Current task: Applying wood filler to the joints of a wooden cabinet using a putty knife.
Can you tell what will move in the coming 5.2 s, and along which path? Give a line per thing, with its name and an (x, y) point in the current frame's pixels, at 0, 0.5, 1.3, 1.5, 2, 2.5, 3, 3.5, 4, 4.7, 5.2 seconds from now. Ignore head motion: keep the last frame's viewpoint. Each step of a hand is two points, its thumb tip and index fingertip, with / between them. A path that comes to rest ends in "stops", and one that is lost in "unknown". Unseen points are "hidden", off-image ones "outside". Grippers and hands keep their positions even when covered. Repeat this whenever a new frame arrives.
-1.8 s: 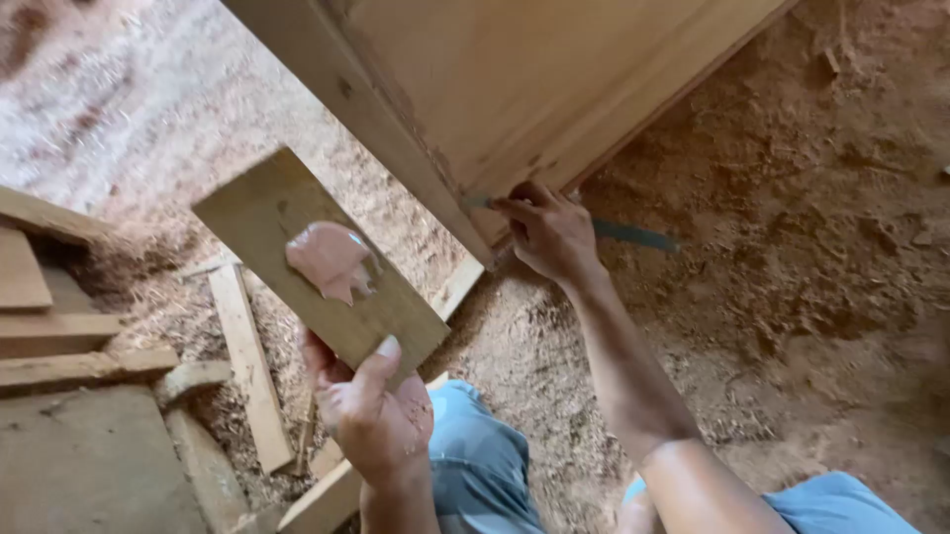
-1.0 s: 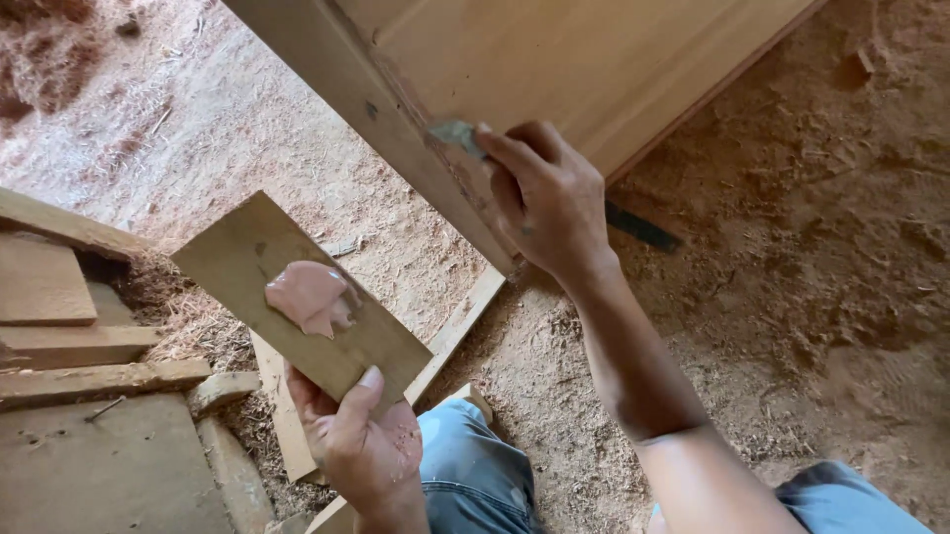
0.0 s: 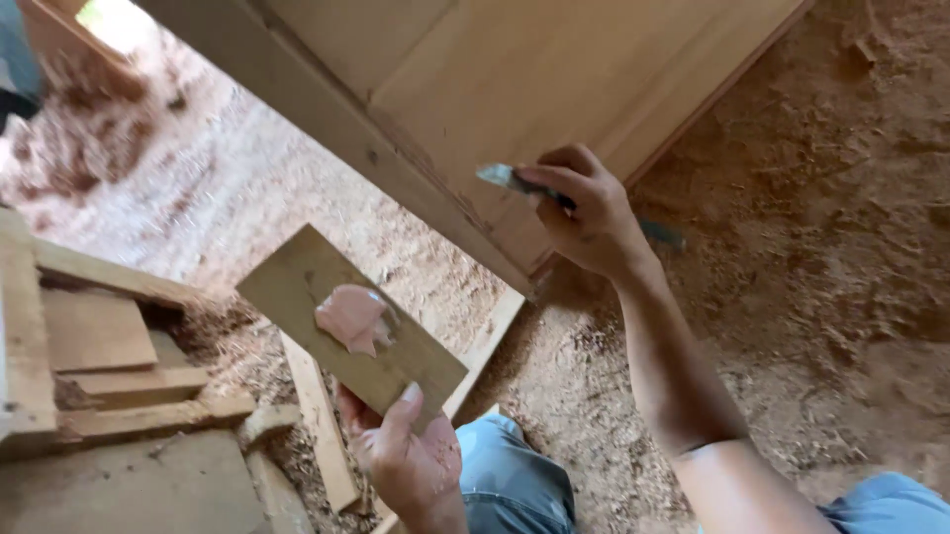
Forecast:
thin metal putty knife blade: (582, 206) (558, 137) (603, 231) (614, 230) (602, 239) (595, 253) (588, 256) (583, 252) (571, 247) (575, 245) (567, 246)
left hand: (409, 394)/(348, 347) (400, 402)/(344, 362) (406, 398)/(356, 357) (406, 401)/(354, 359) (405, 406)/(346, 362) (408, 409)/(350, 359) (414, 408)/(350, 355) (408, 407)/(358, 361) (418, 410)/(360, 362) (418, 412)/(364, 365) (413, 412)/(355, 369)
right hand: (535, 195)/(520, 169) (474, 151)/(457, 140) (543, 243)/(521, 232) (559, 236)/(535, 219) (553, 248)/(532, 230) (545, 252)/(530, 229) (540, 255)/(529, 233) (535, 248)/(521, 230) (533, 242)/(513, 231) (539, 246)/(519, 237) (538, 254)/(525, 240)

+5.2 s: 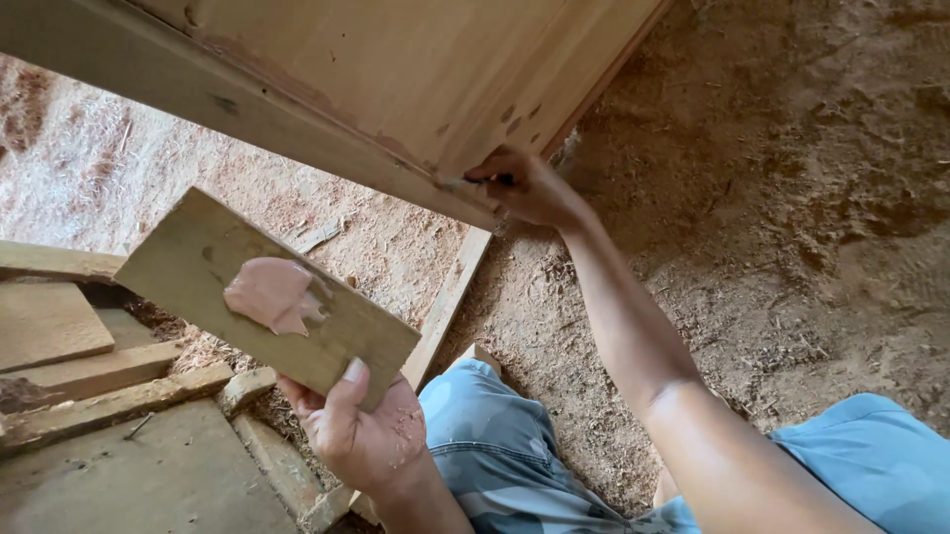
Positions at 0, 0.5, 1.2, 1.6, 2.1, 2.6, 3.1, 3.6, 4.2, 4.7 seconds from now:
wooden block with pink filler: (267, 300) (251, 316) (215, 354) (215, 347) (223, 328) (220, 338) (220, 334) (219, 333) (226, 325) (226, 334)
thin metal putty knife blade: (514, 179) (506, 194) (484, 220) (476, 215) (490, 221) (483, 221) (486, 210) (485, 215) (491, 210) (492, 210)
left hand: (352, 374)/(280, 335) (334, 384)/(265, 334) (301, 409)/(249, 363) (304, 404)/(248, 366) (313, 392)/(258, 347) (310, 400)/(254, 356) (308, 397)/(263, 361) (312, 397)/(255, 349) (330, 386)/(292, 362) (319, 398)/(256, 353)
right hand: (483, 192)/(467, 178) (503, 184)/(488, 174) (468, 209)/(462, 189) (460, 208)/(456, 191) (459, 209)/(450, 202) (461, 212)/(458, 191) (467, 197)/(458, 186) stops

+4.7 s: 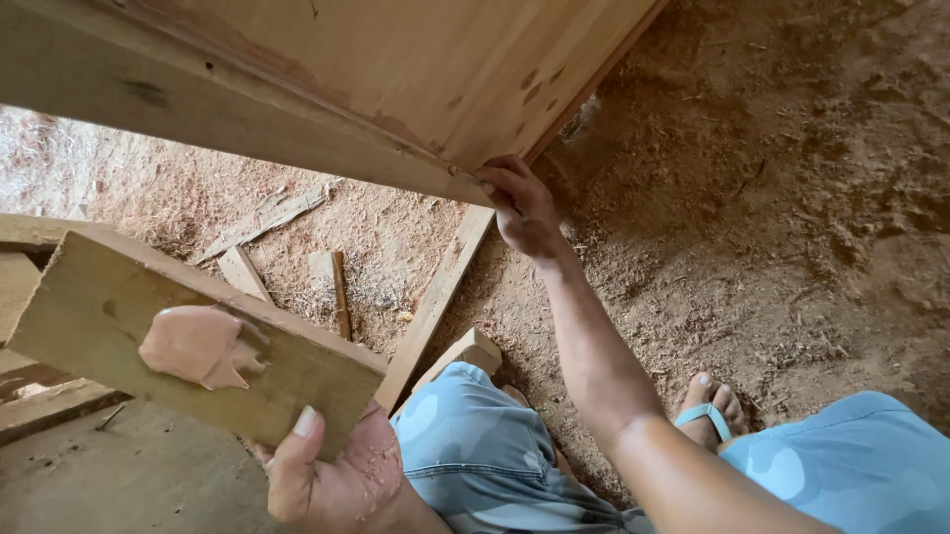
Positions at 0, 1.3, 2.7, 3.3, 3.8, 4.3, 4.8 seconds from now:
wooden block with pink filler: (197, 346) (215, 345) (228, 342) (205, 348) (201, 350) (200, 350) (209, 345)
thin metal putty knife blade: (511, 205) (488, 208) (501, 206) (485, 211) (489, 202) (489, 201) (494, 207)
right hand: (486, 187)/(472, 181) (457, 196)/(444, 167) (478, 180)/(457, 176) (453, 188)/(436, 179) (461, 181)/(445, 176) (457, 188)/(448, 162) (446, 192)/(437, 169)

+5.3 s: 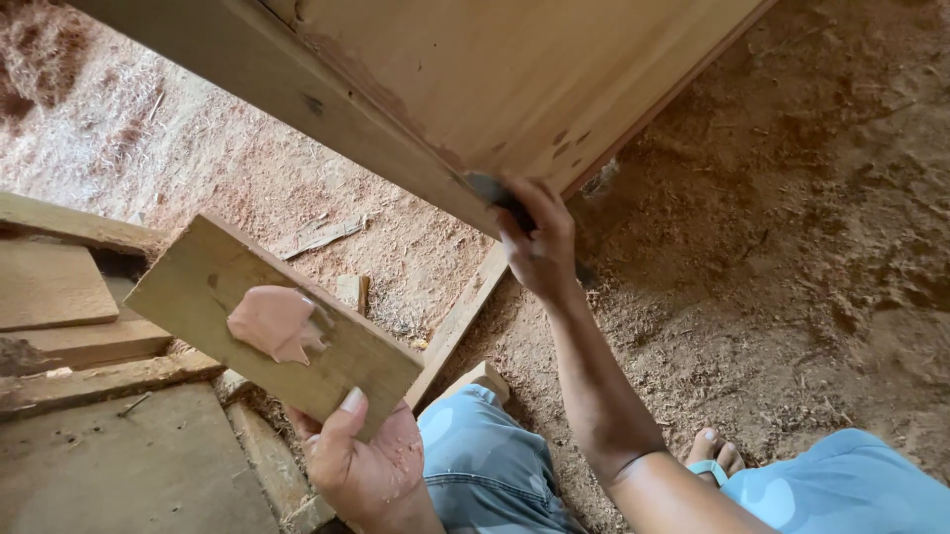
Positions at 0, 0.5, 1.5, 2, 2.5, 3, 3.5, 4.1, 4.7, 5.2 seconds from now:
thin metal putty knife blade: (527, 224) (517, 230) (537, 220) (522, 219) (530, 218) (542, 214) (478, 258) (482, 249) (516, 224) (528, 217)
right hand: (497, 207)/(498, 177) (493, 208)/(485, 198) (507, 199)/(502, 180) (496, 198)/(488, 189) (498, 197)/(494, 192) (516, 195)/(511, 187) (472, 233)/(474, 228) (481, 227)/(483, 221) (487, 201)/(482, 194) (494, 194)/(483, 193)

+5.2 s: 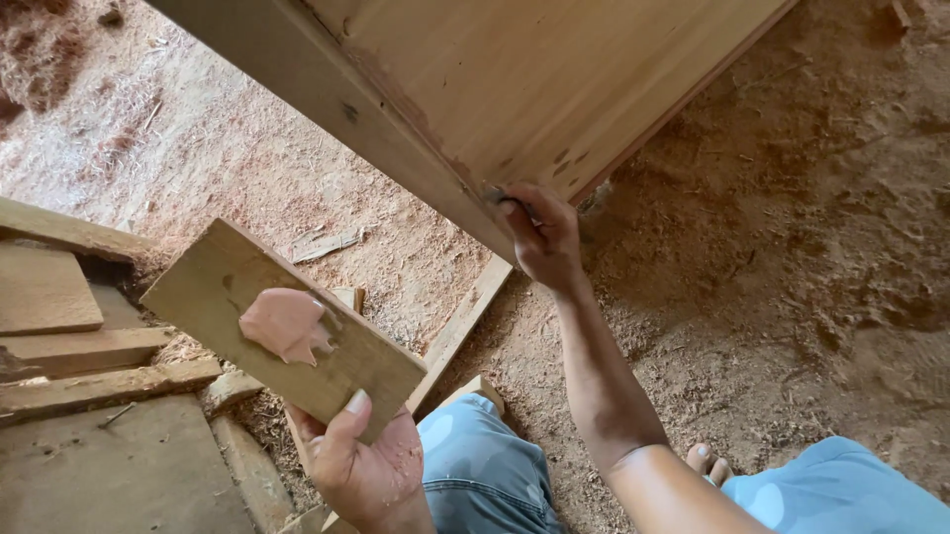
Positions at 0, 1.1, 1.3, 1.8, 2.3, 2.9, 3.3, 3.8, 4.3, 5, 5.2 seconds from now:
wooden block with pink filler: (283, 329) (280, 326) (288, 330) (284, 334) (300, 330) (316, 326) (316, 325) (312, 328) (300, 337) (297, 340) (297, 345)
thin metal putty knife blade: (536, 224) (529, 226) (513, 218) (430, 288) (428, 298) (484, 189) (459, 185) (460, 212) (451, 189) (477, 173) (478, 185)
right hand: (503, 200)/(493, 199) (497, 207)/(485, 207) (484, 231)/(477, 216) (374, 309)/(355, 314) (389, 318)/(354, 320) (450, 176)/(438, 151) (420, 165)/(409, 138) (410, 190)/(389, 160) (411, 159)/(400, 134) (439, 145)/(420, 130) (425, 151)/(399, 133)

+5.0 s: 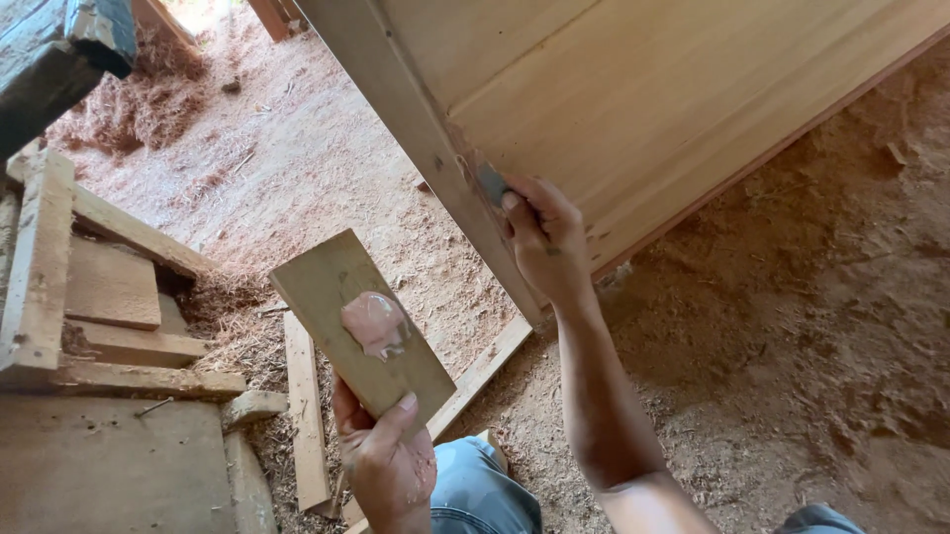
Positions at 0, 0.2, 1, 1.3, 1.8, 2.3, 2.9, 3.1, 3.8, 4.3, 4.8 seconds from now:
thin metal putty knife blade: (537, 225) (540, 233) (544, 218) (588, 232) (533, 234) (577, 213) (561, 220) (561, 219) (566, 224) (601, 198) (594, 201)
right hand: (511, 199)/(499, 185) (503, 200)/(487, 183) (509, 193)/(497, 177) (528, 216)/(506, 195) (502, 199)/(496, 182) (548, 190)/(553, 168) (535, 196)/(533, 177) (533, 189)/(531, 168) (547, 202)/(538, 183) (582, 168)/(586, 140) (579, 175)/(584, 151)

